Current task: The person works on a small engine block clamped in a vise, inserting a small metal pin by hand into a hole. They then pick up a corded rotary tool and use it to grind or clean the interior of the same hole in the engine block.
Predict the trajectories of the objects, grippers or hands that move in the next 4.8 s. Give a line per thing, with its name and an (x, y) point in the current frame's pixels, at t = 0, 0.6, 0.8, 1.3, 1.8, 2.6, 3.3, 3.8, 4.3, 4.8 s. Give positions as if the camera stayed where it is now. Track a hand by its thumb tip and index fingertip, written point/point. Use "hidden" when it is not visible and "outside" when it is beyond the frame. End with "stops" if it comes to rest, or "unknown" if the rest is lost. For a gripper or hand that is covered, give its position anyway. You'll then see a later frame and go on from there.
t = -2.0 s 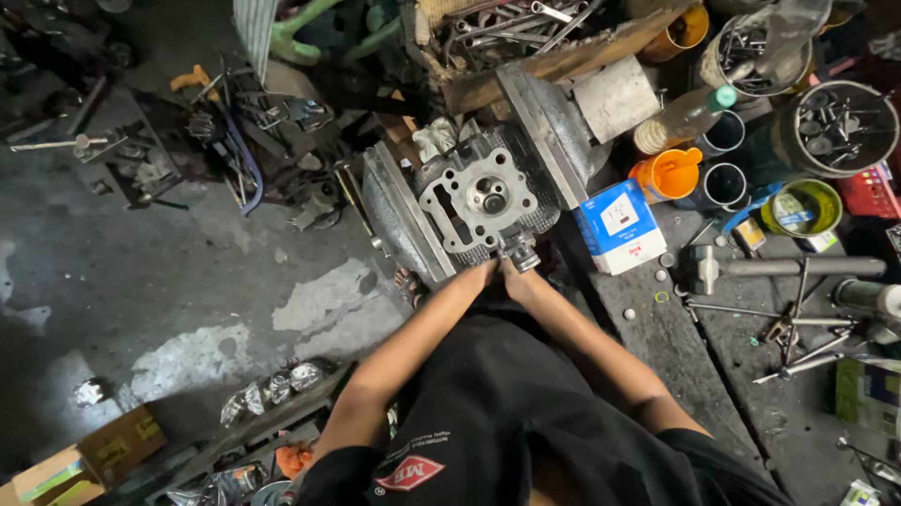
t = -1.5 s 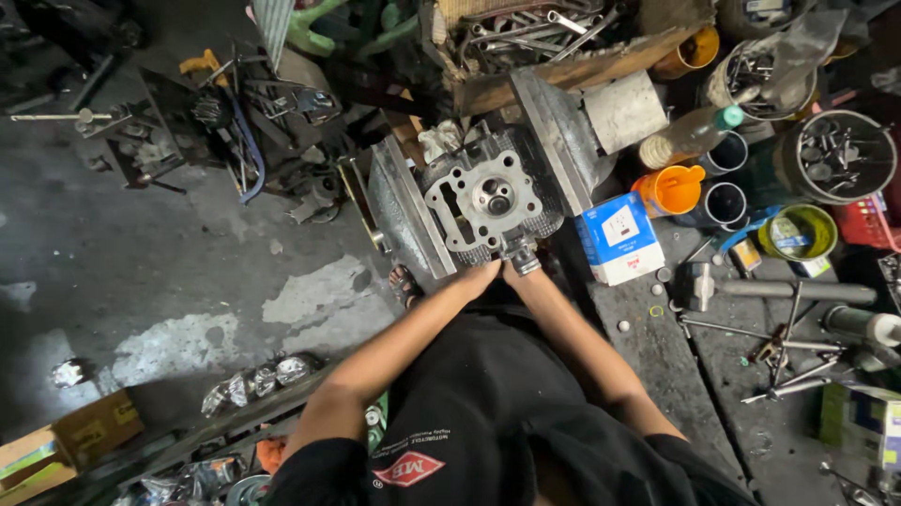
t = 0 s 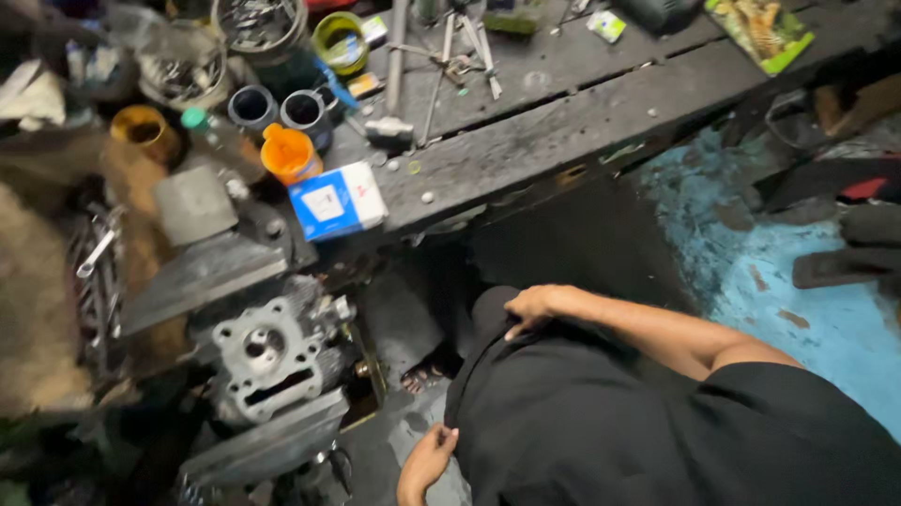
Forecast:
dark corded electric drill with red trigger: (655, 11) (655, 11) (655, 11) outside outside outside outside outside outside outside
thin metal drill bit: hidden hidden hidden hidden hidden outside (519, 70) (522, 114) (525, 102) (521, 73)
left hand: (456, 430)/(452, 438) (510, 251)/(504, 260) (524, 193)/(522, 203) (528, 128)/(523, 134) (534, 93)/(533, 98) outside (572, 36)/(568, 42) (562, 42)/(561, 57) (563, 43)/(564, 53) (554, 42)/(553, 49)
right hand: (511, 343)/(513, 318) (576, 191)/(585, 183) (605, 78)/(604, 82) outside outside outside (613, 90)/(597, 75) (602, 112)/(583, 99) (602, 102)/(588, 92) (598, 90)/(570, 51)

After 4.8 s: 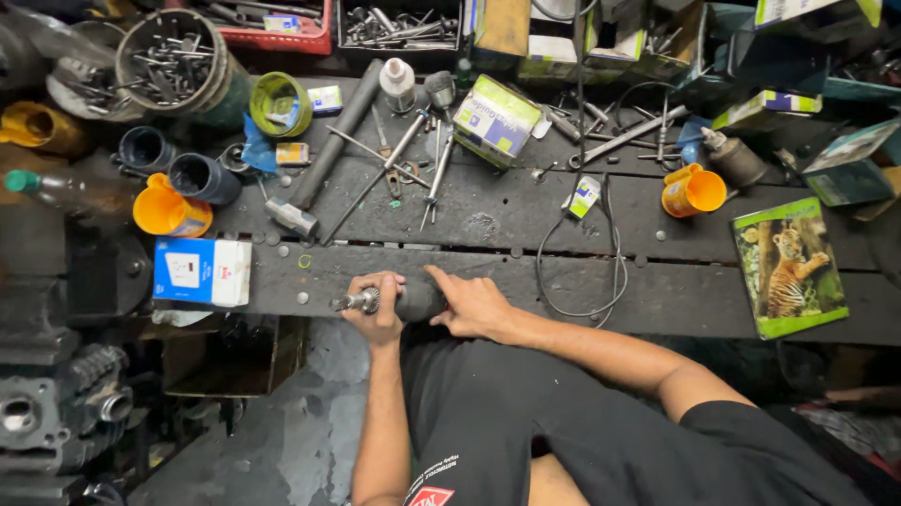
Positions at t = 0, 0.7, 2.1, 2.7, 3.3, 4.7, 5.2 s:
dark corded electric drill with red trigger: (415, 298) (437, 264) (457, 247) (457, 251) (443, 259) (430, 264) (429, 263)
small metal chuck key: hidden hidden hidden (599, 175) (441, 214) (414, 187) (426, 207)
thin metal drill bit: (338, 304) (374, 284) (366, 224) (401, 209) (388, 209) hidden hidden
left hand: (388, 278)/(385, 284) (414, 253)/(416, 260) (437, 220)/(436, 234) (453, 218)/(441, 221) (428, 233)/(422, 210) (435, 224)/(405, 204) (432, 229)/(409, 211)
right hand: (434, 324)/(429, 264) (462, 289)/(459, 246) (597, 90)/(586, 84) (609, 188)/(600, 177) (445, 213)/(449, 217) (393, 167)/(424, 194) (427, 193)/(430, 198)

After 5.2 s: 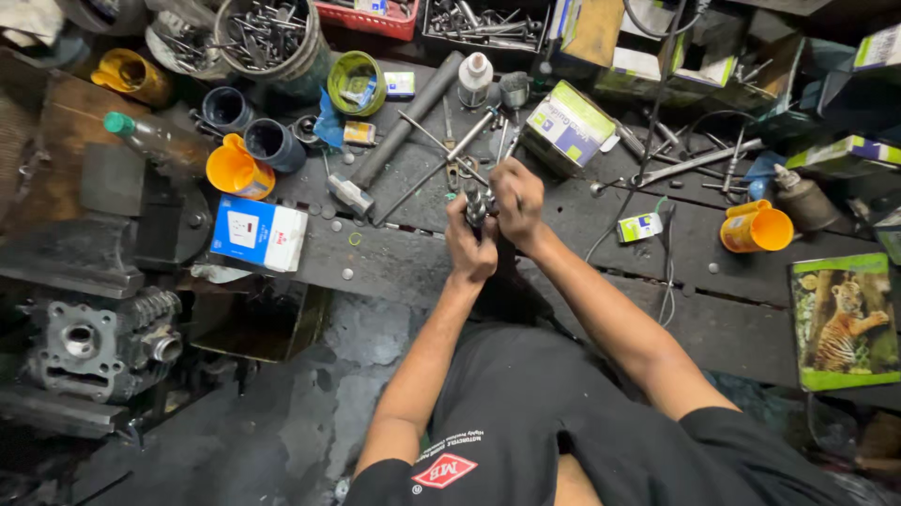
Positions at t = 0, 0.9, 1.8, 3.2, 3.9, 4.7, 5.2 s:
dark corded electric drill with red trigger: (493, 250) (490, 236) (504, 238) (506, 252) (538, 214) (533, 258) (360, 355)
small metal chuck key: (493, 194) (499, 170) (536, 170) hidden hidden hidden hidden
thin metal drill bit: hidden hidden (533, 167) (600, 194) stops
left hand: (492, 216)/(470, 195) (494, 216)/(473, 191) (500, 217)/(497, 198) (477, 225)/(488, 196) (535, 191)/(511, 153) (531, 258)/(503, 245) (314, 380)/(300, 381)
right hand: (498, 180)/(496, 186) (495, 191)/(505, 186) (541, 180)/(552, 192) outside (571, 261)/(560, 255) (554, 274)/(557, 249) (401, 333)/(402, 326)

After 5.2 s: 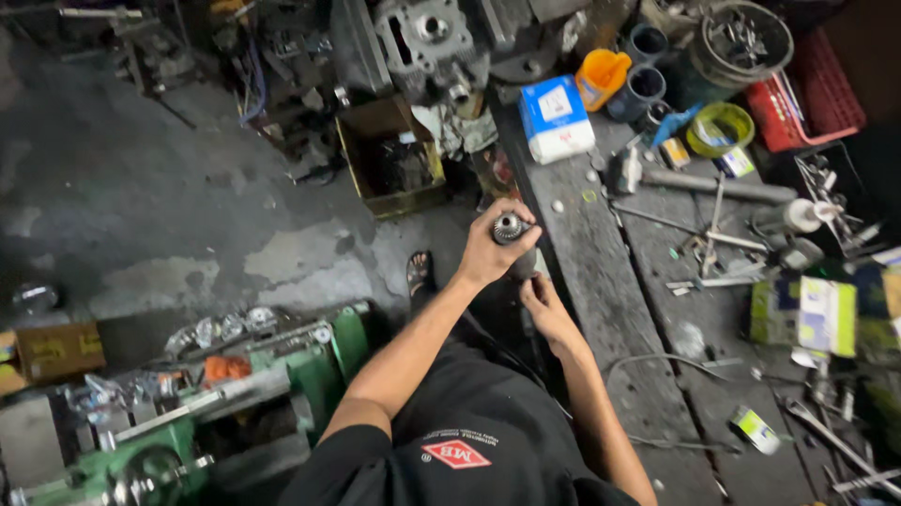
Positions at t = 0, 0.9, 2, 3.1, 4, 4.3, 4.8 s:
dark corded electric drill with red trigger: (521, 257) (459, 198) (457, 185) (465, 186) (469, 186) stops
left hand: (538, 230)/(527, 218) (461, 157)/(458, 154) (460, 147)/(458, 144) (471, 150)/(466, 145) (470, 149)/(471, 145) (470, 144)/(466, 141) (472, 144)/(473, 151)
right hand: (526, 283)/(521, 280) (469, 227)/(467, 231) (468, 213)/(468, 220) (469, 218)/(469, 213) (474, 213)/(477, 214) stops

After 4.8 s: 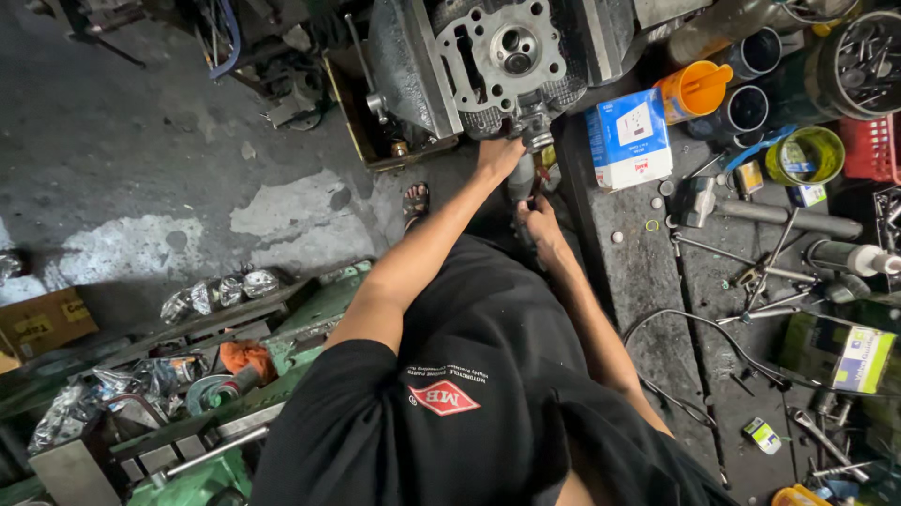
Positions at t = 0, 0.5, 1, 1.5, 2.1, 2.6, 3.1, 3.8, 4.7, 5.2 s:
left hand: (534, 133)/(527, 134) (538, 126)/(533, 130) (533, 128)/(526, 134) (517, 139)/(515, 148) (502, 146)/(499, 126) (504, 134)/(491, 112) (509, 156)/(506, 153) (509, 165)/(502, 128) stops
right hand: (520, 203)/(522, 197) (519, 199)/(520, 198) (518, 201)/(516, 203) (520, 203)/(522, 194) (529, 210)/(537, 196) (529, 207)/(529, 203) (520, 196)/(536, 181) (519, 200)/(536, 184) (519, 207)/(531, 190) (524, 206)/(531, 192)

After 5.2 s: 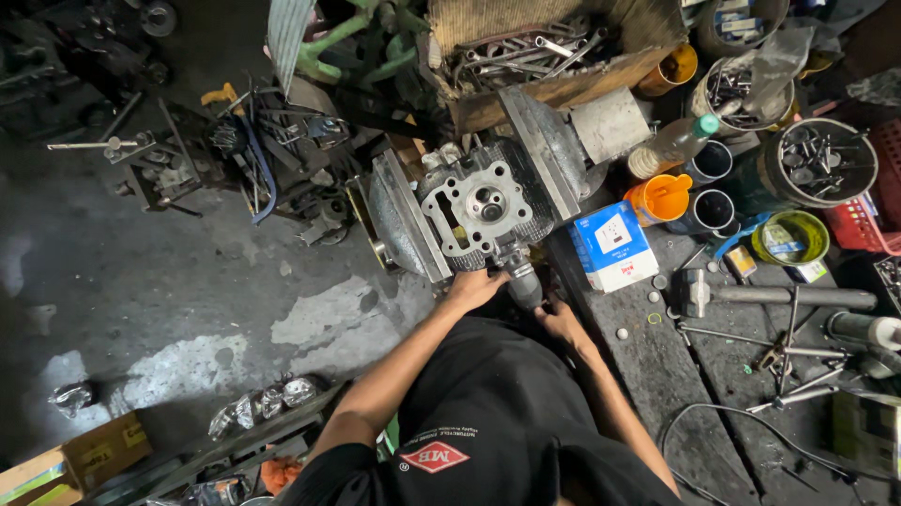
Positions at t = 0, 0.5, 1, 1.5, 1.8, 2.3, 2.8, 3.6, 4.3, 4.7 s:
dark corded electric drill with red trigger: (525, 288) (523, 286) (523, 288) (523, 294) (528, 295) (527, 297) (529, 304) stops
clear plastic bottle with green cap: (670, 148) (670, 148) (670, 148) (670, 148) (670, 148) (690, 131) (577, 260) (590, 266) (761, 173) (717, 137)
left hand: (510, 274)/(495, 246) (509, 269)/(495, 239) (511, 274)/(502, 251) (522, 283)/(513, 263) (527, 280)/(519, 262) (529, 281)/(524, 264) (530, 289)/(532, 269) (536, 291)/(538, 280) (535, 299)/(529, 277) (528, 295)/(518, 293)
right hand: (531, 304)/(537, 291) (532, 303)/(537, 291) (532, 306)/(541, 292) (531, 307)/(535, 299) (600, 257)/(601, 256) (658, 147)/(709, 127) (569, 261)/(573, 233) (569, 254)/(579, 248) (778, 187)/(803, 152) (706, 150)/(776, 104)

